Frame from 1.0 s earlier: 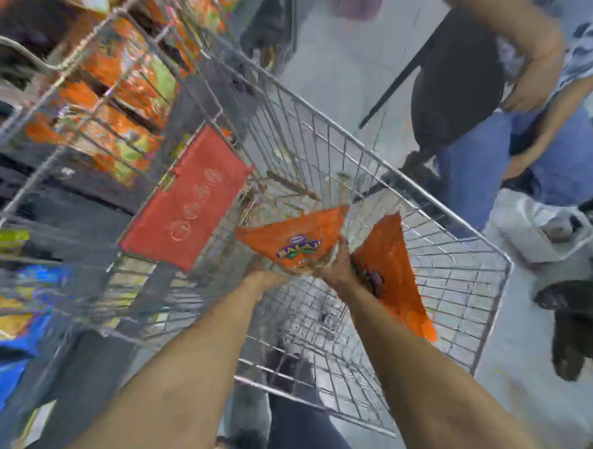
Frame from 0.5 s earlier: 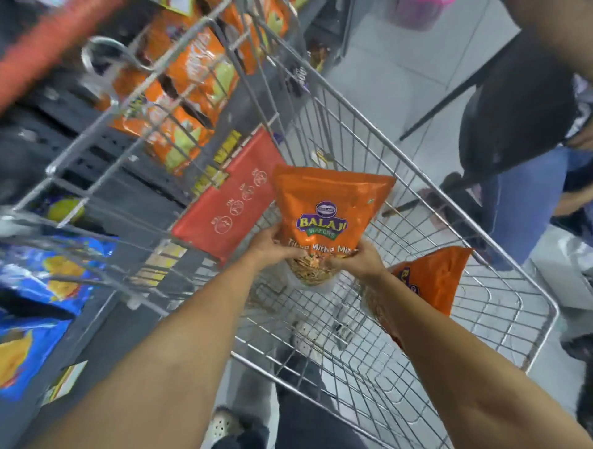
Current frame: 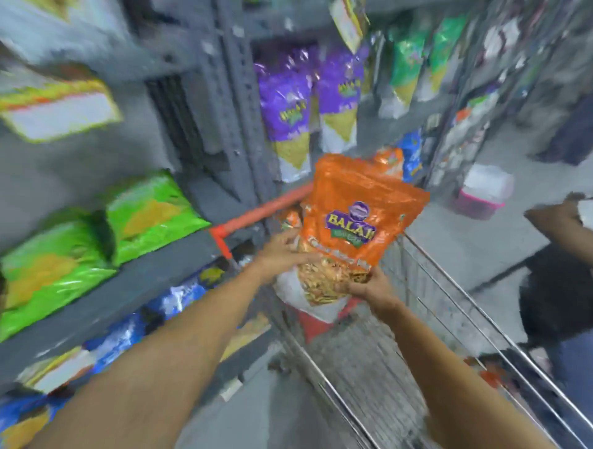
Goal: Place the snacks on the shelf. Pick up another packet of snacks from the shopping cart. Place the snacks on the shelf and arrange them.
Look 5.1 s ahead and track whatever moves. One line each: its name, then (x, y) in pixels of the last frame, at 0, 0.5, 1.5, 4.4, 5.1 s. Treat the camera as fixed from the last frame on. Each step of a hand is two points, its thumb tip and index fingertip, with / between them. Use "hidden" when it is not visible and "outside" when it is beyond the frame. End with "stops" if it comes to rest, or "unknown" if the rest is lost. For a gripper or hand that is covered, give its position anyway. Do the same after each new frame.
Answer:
orange Balaji Tikha Mitha Mix packet: (345, 236) (66, 32) outside hidden hidden
orange Balaji Tikha Mitha Mix packet: hidden hidden hidden (474, 399) (329, 188)
left hand: (320, 261)/(315, 243) (33, 171)/(17, 128) outside (429, 397)/(439, 373) (302, 250)/(299, 212)
right hand: (335, 294)/(341, 270) (93, 186)/(123, 122) outside (433, 422)/(450, 424) (334, 248)/(340, 225)

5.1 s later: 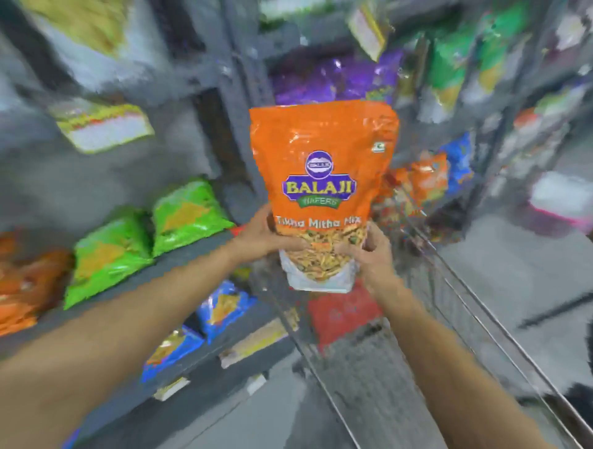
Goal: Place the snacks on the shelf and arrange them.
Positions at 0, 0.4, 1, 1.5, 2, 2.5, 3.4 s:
orange Balaji Tikha Mitha Mix packet: (322, 194) outside outside outside outside outside outside
left hand: (300, 253)/(300, 217) (6, 218)/outside outside outside outside outside outside
right hand: (332, 253)/(340, 231) (62, 194)/(60, 157) outside outside outside outside outside

